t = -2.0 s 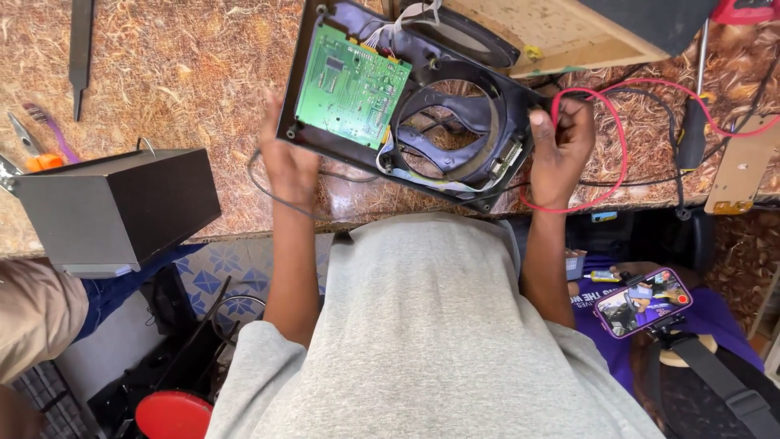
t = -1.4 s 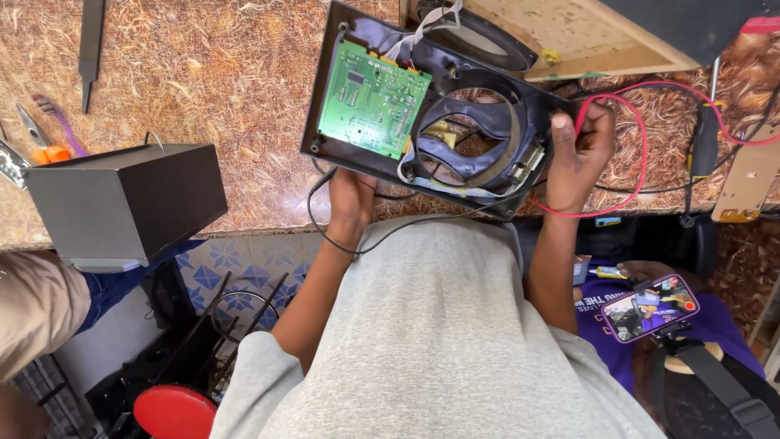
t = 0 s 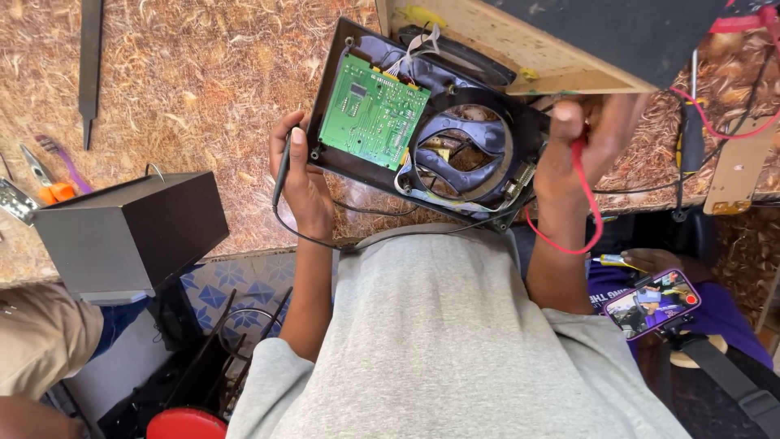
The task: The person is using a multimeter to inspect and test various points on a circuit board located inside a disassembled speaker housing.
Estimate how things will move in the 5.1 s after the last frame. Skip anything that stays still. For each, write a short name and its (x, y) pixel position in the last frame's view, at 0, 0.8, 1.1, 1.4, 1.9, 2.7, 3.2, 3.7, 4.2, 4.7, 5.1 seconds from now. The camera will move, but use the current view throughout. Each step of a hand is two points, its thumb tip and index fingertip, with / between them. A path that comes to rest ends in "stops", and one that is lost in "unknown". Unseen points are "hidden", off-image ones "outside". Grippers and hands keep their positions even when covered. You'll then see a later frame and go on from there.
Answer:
black speaker panel with green circuit board: (427, 126) (434, 146) stops
black multimeter probe: (284, 165) (299, 193) (305, 215) (301, 209) (263, 252) (319, 251) (325, 249) (362, 266) (335, 253) (340, 249) (313, 201)
red multimeter probe: (578, 152) (568, 111) (571, 113) (582, 122) (623, 192) (687, 301) (642, 296) (507, 268) (523, 248) (522, 245) (514, 228)
large black wooden speaker cabinet: (555, 37) (541, 39) (535, 41) (540, 49) (542, 62) stops
left hand: (297, 133)/(297, 116) (311, 159)/(310, 142) (314, 175)/(321, 158) (291, 186)/(311, 161) (246, 235)/(258, 198) (318, 227)/(333, 210) (328, 218)/(346, 204) (394, 240)/(412, 234) (356, 228)/(360, 214) (371, 214)/(368, 203) (340, 168)/(321, 155)
right hand: (570, 113)/(602, 58) (560, 87)/(564, 86) (564, 89)/(574, 89) (561, 87)/(580, 69) (635, 162)/(589, 149) (736, 300)/(648, 305) (690, 278)/(614, 302) (551, 298)/(471, 236) (482, 232)/(478, 209) (478, 225)/(473, 210) (472, 207)/(475, 191)

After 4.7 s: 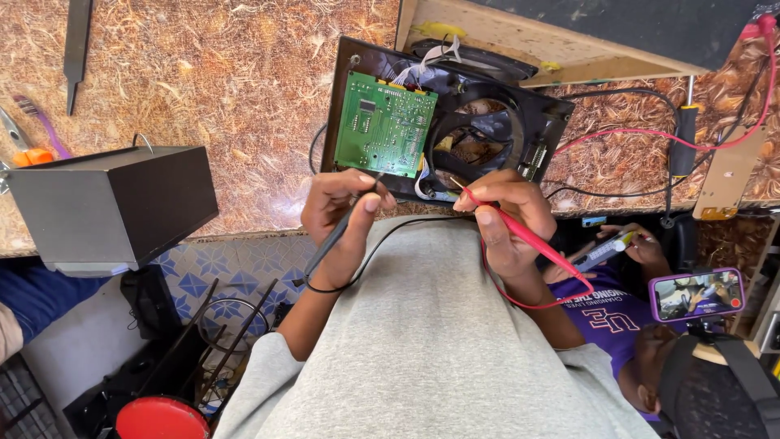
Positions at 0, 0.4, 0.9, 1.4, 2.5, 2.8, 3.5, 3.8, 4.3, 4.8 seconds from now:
black multimeter probe: (340, 228) (314, 177) (329, 147) (334, 140) (330, 141) (337, 138) (343, 136) (343, 136) (346, 136) (331, 143)
red multimeter probe: (524, 233) (517, 217) (512, 179) (502, 138) (497, 126) (497, 127) (489, 127) (487, 125) (481, 123) (474, 124)
left hand: (374, 194)/(370, 183) (344, 146)/(325, 130) (373, 123)/(362, 109) (377, 121)/(369, 107) (371, 114)/(351, 107) (379, 118)/(362, 113) (385, 116)/(367, 110) (385, 118)/(367, 111) (386, 117)/(370, 112) (368, 109)/(345, 107)
right hand: (481, 211)/(476, 197) (476, 193)/(479, 178) (480, 165)/(480, 146) (475, 130)/(469, 111) (462, 121)/(464, 108) (469, 120)/(463, 107) (460, 120)/(462, 110) (464, 120)/(460, 110) (457, 122)/(455, 107) (456, 126)/(452, 110)

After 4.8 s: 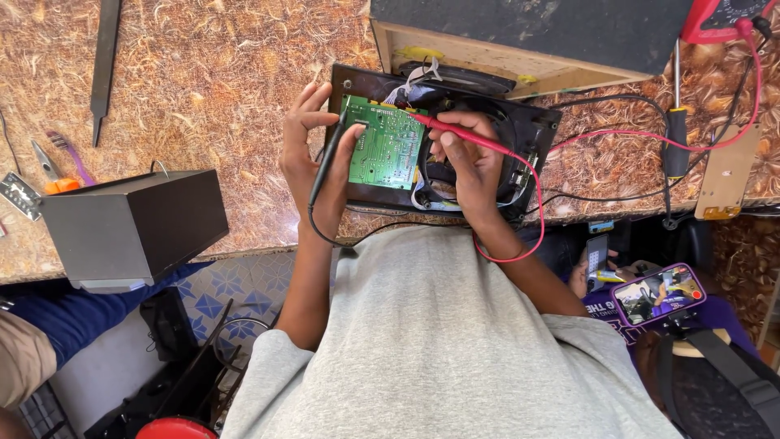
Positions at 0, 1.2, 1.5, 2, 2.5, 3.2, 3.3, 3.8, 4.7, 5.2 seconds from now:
black speaker panel with green circuit board: (435, 144) (438, 145) (438, 145) (437, 145) (438, 146) (438, 145) (438, 145) (440, 146) (433, 155) (444, 158)
black multimeter probe: (328, 156) (339, 145) (340, 146) (346, 152) (349, 153) (350, 154) (351, 154) (351, 152) (349, 159) (349, 165)
red multimeter probe: (463, 133) (459, 134) (459, 133) (459, 134) (459, 134) (459, 134) (459, 135) (458, 135) (597, 155) (764, 74)
left hand: (361, 124)/(339, 123) (372, 134)/(367, 122) (373, 134)/(369, 121) (376, 136)/(373, 122) (376, 137)/(372, 125) (377, 136)/(373, 125) (378, 136)/(374, 124) (377, 136)/(375, 124) (374, 149)/(370, 135) (371, 156)/(366, 143)
right hand: (445, 135)/(442, 121) (438, 136)/(440, 120) (438, 136)/(439, 119) (438, 136)/(438, 118) (438, 137)/(439, 119) (438, 137)/(438, 119) (438, 137)/(438, 120) (437, 135)/(437, 117) (583, 146)/(592, 134) (768, 54)/(766, 45)

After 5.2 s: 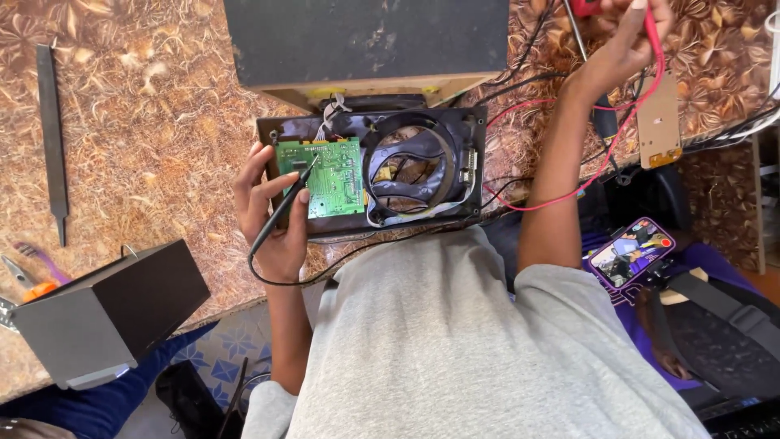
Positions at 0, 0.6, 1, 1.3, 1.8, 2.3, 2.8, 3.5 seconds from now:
red multimeter probe: (648, 24) (631, 18) (632, 12) (638, 9) (615, 67) (404, 151) (385, 155) (381, 157)
right hand: (645, 7)/(641, 0) (623, 2)/outside outside outside (636, 58)/(600, 56) (384, 148)/(385, 141) (364, 154)/(365, 143) (360, 154)/(358, 147)

